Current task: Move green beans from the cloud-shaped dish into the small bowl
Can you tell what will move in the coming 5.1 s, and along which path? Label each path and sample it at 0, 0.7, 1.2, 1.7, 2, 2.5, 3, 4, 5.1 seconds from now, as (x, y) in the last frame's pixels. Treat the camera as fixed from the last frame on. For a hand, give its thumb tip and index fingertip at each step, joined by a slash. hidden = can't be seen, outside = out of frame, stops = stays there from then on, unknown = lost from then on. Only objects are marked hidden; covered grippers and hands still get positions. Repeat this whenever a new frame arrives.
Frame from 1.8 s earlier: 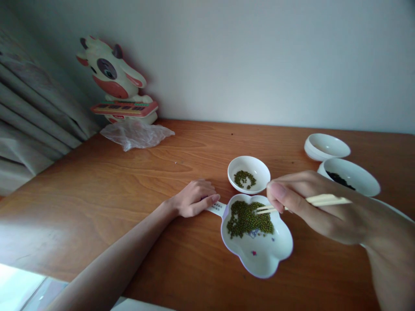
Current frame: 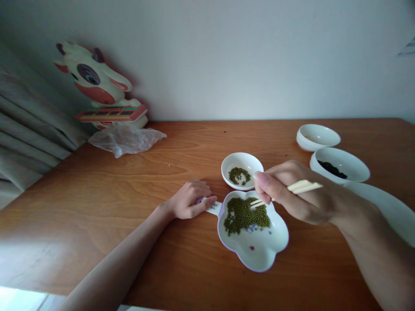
pair of pale wooden chopsticks: (289, 192) (335, 164) (294, 191) (285, 192) (282, 192) (286, 190) (285, 193) (339, 176) (292, 183)
right hand: (254, 181)/(274, 203) (337, 128)/(308, 172) (254, 183)/(283, 205) (249, 187)/(273, 205) (247, 188)/(271, 206) (253, 183)/(273, 205) (251, 187)/(272, 207) (297, 151)/(297, 193) (260, 173)/(284, 202)

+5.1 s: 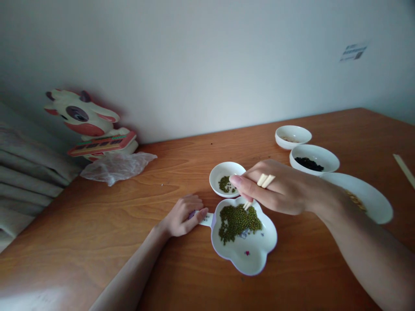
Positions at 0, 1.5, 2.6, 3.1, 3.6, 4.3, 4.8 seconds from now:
right hand: (231, 182)/(260, 204) (231, 184)/(252, 205) (228, 187)/(251, 209) (232, 185)/(253, 208) (229, 187)/(252, 209) (231, 188)/(253, 209) (228, 192)/(250, 211)

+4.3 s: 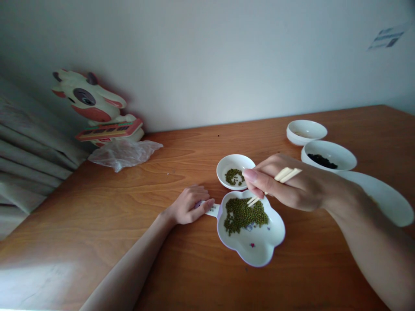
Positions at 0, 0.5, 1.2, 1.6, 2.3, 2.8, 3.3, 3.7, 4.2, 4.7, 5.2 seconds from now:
pair of pale wooden chopsticks: (276, 181) (273, 184) (274, 184) (273, 186) (271, 185) (270, 186) (270, 188) (270, 190) (270, 188) (301, 159) (291, 180)
right hand: (244, 178)/(264, 202) (240, 182)/(261, 203) (242, 181)/(263, 201) (241, 182)/(261, 202) (240, 182)/(260, 202) (239, 181)/(260, 202) (240, 184)/(263, 201) (237, 186)/(260, 202) (237, 185)/(260, 203) (281, 134)/(279, 171) (253, 172)/(273, 196)

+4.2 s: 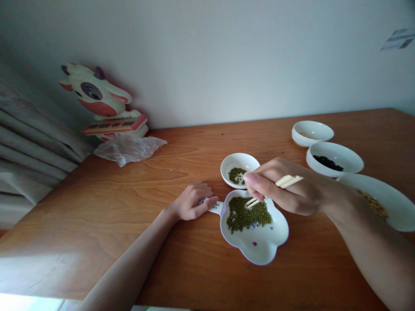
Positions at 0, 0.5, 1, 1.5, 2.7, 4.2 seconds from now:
pair of pale wooden chopsticks: (277, 187) (312, 159) (300, 180) (288, 191) (272, 193) (277, 198)
left hand: (217, 200)/(207, 208) (217, 200)/(206, 208) (218, 197)/(207, 204) (224, 190)/(215, 200) (220, 190)/(207, 202) (220, 191)/(208, 202)
right hand: (244, 183)/(265, 202) (292, 133)/(287, 171) (262, 171)/(279, 196) (249, 185)/(276, 202) (239, 191)/(257, 205) (242, 197)/(263, 214)

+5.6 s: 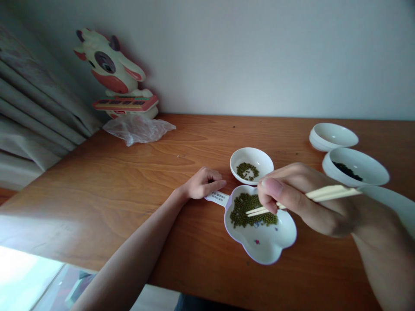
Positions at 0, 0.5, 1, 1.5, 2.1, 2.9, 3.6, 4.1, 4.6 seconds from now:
pair of pale wooden chopsticks: (306, 199) (301, 200) (334, 185) (361, 168) (300, 192) (302, 187) (296, 188) (354, 157) (308, 184)
right hand: (262, 189)/(282, 213) (260, 190)/(279, 216) (318, 156)/(311, 199) (335, 134)/(316, 181) (263, 186)/(287, 204) (265, 180)/(285, 202) (260, 180)/(282, 200) (332, 129)/(313, 168) (272, 176)/(288, 202)

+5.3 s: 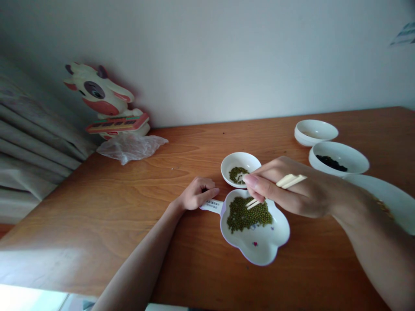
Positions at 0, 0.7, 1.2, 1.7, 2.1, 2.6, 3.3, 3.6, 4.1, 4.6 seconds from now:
pair of pale wooden chopsticks: (278, 187) (281, 187) (279, 190) (276, 193) (275, 192) (318, 171) (297, 173) (280, 181) (277, 184) (277, 186)
right hand: (245, 182)/(268, 202) (248, 182)/(272, 201) (246, 187)/(269, 203) (244, 189)/(267, 204) (241, 188)/(267, 206) (286, 146)/(290, 185) (261, 164)/(280, 193) (250, 171)/(269, 198) (246, 176)/(263, 201) (245, 177)/(263, 201)

